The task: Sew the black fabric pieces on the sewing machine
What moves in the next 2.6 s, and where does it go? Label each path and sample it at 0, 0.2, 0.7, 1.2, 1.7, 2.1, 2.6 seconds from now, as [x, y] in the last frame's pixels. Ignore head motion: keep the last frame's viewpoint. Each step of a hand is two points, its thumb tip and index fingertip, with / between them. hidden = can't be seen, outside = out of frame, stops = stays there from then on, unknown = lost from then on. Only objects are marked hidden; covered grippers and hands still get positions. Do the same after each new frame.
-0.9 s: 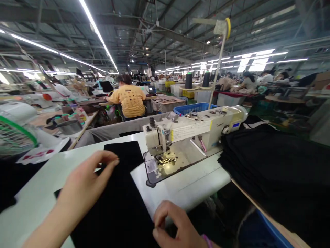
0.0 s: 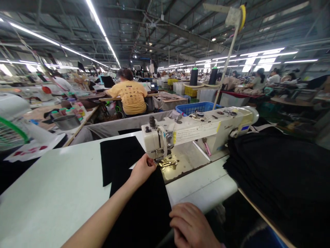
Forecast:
black fabric piece: [142, 207] [143, 205] [141, 208] [135, 197] [132, 177] [128, 159] [123, 161]
left hand: [154, 165]/[152, 163] [153, 165]/[152, 161] [153, 164]/[153, 161] [160, 231]/[168, 219] [156, 195]/[162, 189] [152, 171]/[157, 169] [143, 169]/[145, 160]
right hand: [180, 228]/[169, 228] [180, 227]/[169, 227] [178, 224]/[169, 226] [177, 223]/[167, 221] [164, 196]/[160, 191] [159, 180]/[158, 176] [162, 195]/[156, 186]

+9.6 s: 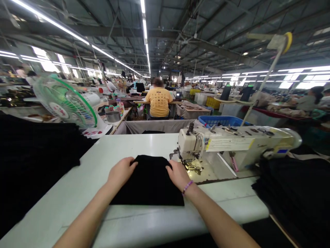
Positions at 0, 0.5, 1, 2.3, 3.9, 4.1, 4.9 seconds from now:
black fabric piece: [150, 181] [153, 197] [154, 204] [174, 186] [141, 184] [159, 205] [172, 199]
left hand: [137, 165]/[135, 168] [136, 174]/[135, 175] [131, 181]/[129, 174] [138, 169]/[137, 165] unknown
right hand: [168, 168]/[167, 170] [175, 183]/[170, 181] [179, 175]/[177, 173] [213, 168]/[209, 163] [189, 228]/[191, 212] [188, 237]/[192, 237] [208, 222]/[200, 222]

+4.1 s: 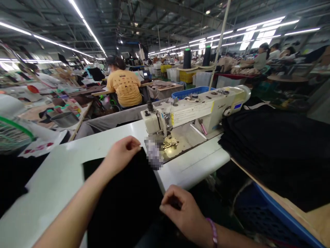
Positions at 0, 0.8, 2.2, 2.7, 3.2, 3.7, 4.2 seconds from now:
black fabric piece: [126, 201] [149, 184] [136, 151] [131, 145] [131, 177] [135, 175] [130, 172]
left hand: [139, 151]/[137, 150] [156, 147]/[154, 145] [160, 161]/[164, 158] [155, 150]/[156, 145] [140, 148]/[141, 147] [143, 141]/[140, 140] [141, 142]/[138, 138]
right hand: [160, 213]/[163, 211] [182, 188]/[176, 191] [167, 159]/[163, 159] [168, 166]/[161, 161] [154, 175]/[150, 167] [155, 173]/[150, 169] [156, 174]/[150, 171]

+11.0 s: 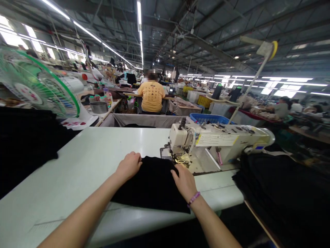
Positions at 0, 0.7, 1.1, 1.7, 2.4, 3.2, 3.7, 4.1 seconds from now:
black fabric piece: [153, 183] [150, 186] [157, 199] [162, 187] [165, 178] [139, 174] [158, 192] [161, 187]
left hand: [141, 160]/[141, 161] [128, 172]/[125, 168] [129, 176]/[127, 175] [132, 169]/[129, 171] [132, 166]/[128, 170] unknown
right hand: [174, 168]/[172, 168] [172, 170]/[169, 167] [185, 170]/[184, 167] [193, 164]/[191, 161] [194, 160]/[193, 158] [182, 174]/[180, 167] [183, 217]/[180, 213] [193, 207]/[186, 207]

